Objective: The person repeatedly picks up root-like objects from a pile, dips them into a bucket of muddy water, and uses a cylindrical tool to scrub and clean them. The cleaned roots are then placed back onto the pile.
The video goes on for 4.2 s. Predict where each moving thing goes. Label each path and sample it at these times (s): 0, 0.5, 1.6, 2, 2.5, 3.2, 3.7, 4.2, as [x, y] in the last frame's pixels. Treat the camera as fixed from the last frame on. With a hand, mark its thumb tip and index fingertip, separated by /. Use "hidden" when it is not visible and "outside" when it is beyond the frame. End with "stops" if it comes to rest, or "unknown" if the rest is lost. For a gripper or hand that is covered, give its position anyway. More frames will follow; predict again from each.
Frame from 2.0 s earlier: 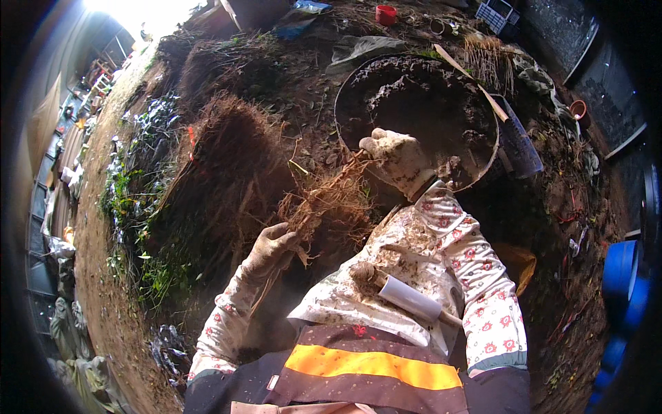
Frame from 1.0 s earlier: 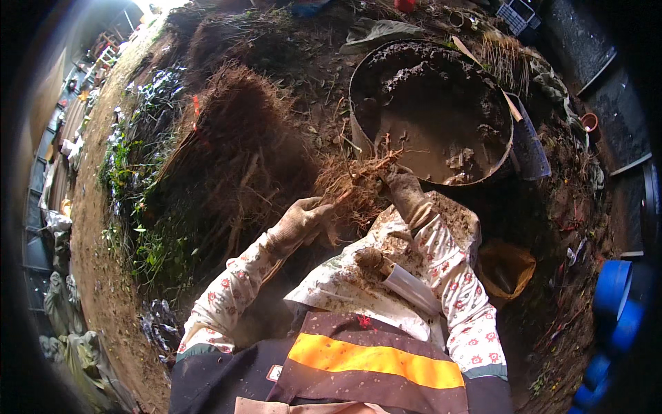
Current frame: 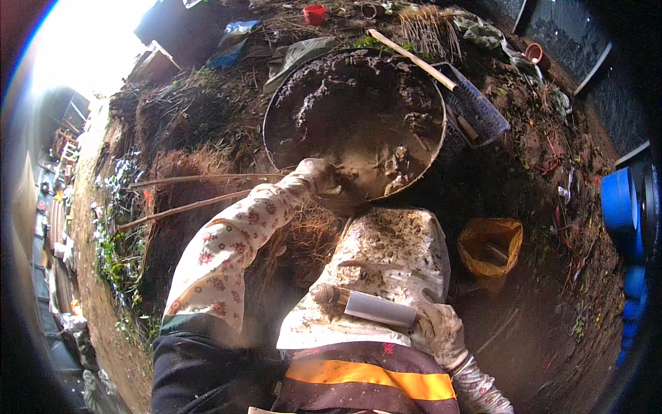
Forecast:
roll of plastic wrap on a wooden handle: [380, 309] [372, 300] [380, 204] [332, 154] [329, 147] [385, 56] [318, 120] [343, 78]
bunch of saplings with bushy fibrous roots: [292, 176] [298, 180] [312, 213] [294, 204] [290, 194] [277, 191] [286, 157] [260, 161]
left hand: [335, 189]/[324, 177] [330, 181]/[323, 177] [337, 206]/[335, 212] [319, 185]/[323, 187] [305, 178]/[310, 189] [285, 191]/[289, 195] [294, 131]/[315, 144] [288, 162]/[284, 155]
right hand: [423, 320]/[421, 305] [399, 316]/[402, 292] [393, 240]/[388, 233] [334, 189]/[340, 182] [338, 183]/[338, 173] [401, 74]/[401, 76] [345, 143]/[346, 124] [383, 89]/[376, 79]

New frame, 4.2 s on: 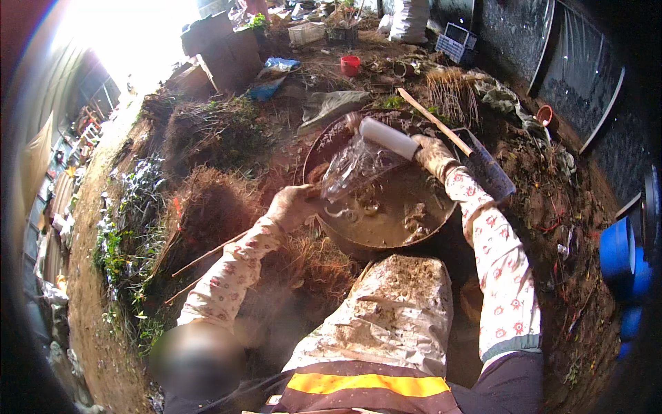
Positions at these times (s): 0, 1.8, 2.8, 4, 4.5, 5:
roll of plastic wrap on a wooden handle: [389, 139] [370, 237] [411, 198] [315, 295] [415, 317] [412, 337]
bunch of saplings with bushy fibrous roots: [308, 197] [338, 216] [312, 247] [293, 304] [147, 356] hidden
left hand: [334, 203]/[329, 196] [342, 226]/[345, 214] [309, 259]/[312, 244] [344, 307]/[346, 292] [163, 352]/[156, 344] [281, 307]/[274, 295]
right hand: [421, 154]/[416, 144] [403, 235]/[395, 218] [428, 225]/[429, 216] [349, 307]/[342, 283] [430, 325]/[430, 311] [447, 345]/[439, 330]

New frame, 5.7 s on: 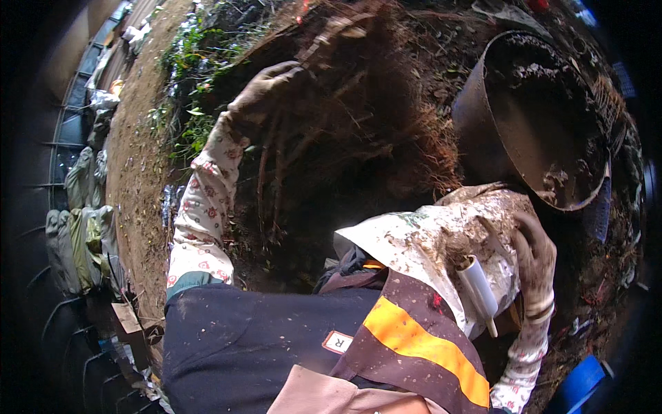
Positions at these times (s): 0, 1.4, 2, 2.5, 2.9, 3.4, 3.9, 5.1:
bunch of saplings with sparse reddish roots: [290, 79] [452, 202] [465, 196] [462, 134] [499, 174] [488, 153] [498, 142] [520, 114]
sapling with a pale bulbous end: [329, 36] [395, 106] [376, 147] [434, 100] [367, 53] [380, 93] stops
left hand: [299, 74]/[311, 73] [394, 124]/[397, 111] [383, 155]/[382, 152] [431, 133]/[430, 136] [361, 75]/[353, 72] [469, 177]/[471, 162] [465, 162]/[477, 146] [520, 154]/[518, 149]
right hand: [517, 235]/[519, 217] [443, 195]/[446, 180] [445, 197]/[449, 180] [489, 126]/[475, 121] [561, 178]/[557, 159] [513, 148]/[493, 149] [522, 151]/[496, 144] [513, 305]/[508, 292]

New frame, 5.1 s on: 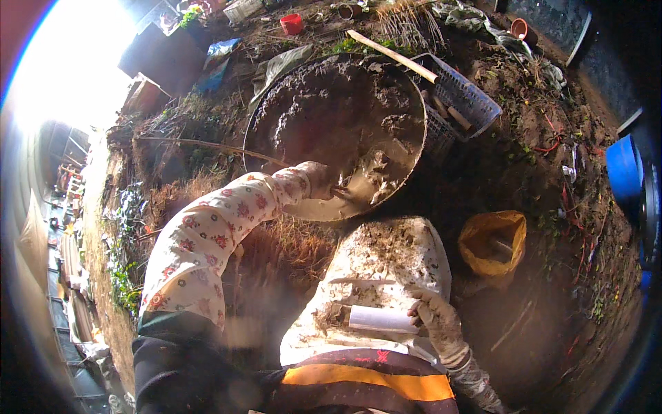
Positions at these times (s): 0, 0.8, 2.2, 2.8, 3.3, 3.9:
roll of plastic wrap on a wooden handle: [383, 320] [383, 316] [385, 314] [385, 271] [296, 175] [284, 182]
bunch of saplings with sparse reddish roots: [300, 172] [306, 231] [297, 202] [321, 227] [267, 227] [263, 218]
left hand: [328, 195]/[330, 190] [338, 219]/[331, 223] [347, 216]/[337, 205] [331, 225]/[329, 222] [277, 191]/[289, 194] [279, 194]/[282, 187]
right hand: [421, 306]/[413, 297] [421, 330]/[413, 304] [419, 329]/[412, 299] [401, 299]/[407, 280] [318, 202]/[319, 195] [312, 205]/[318, 186]

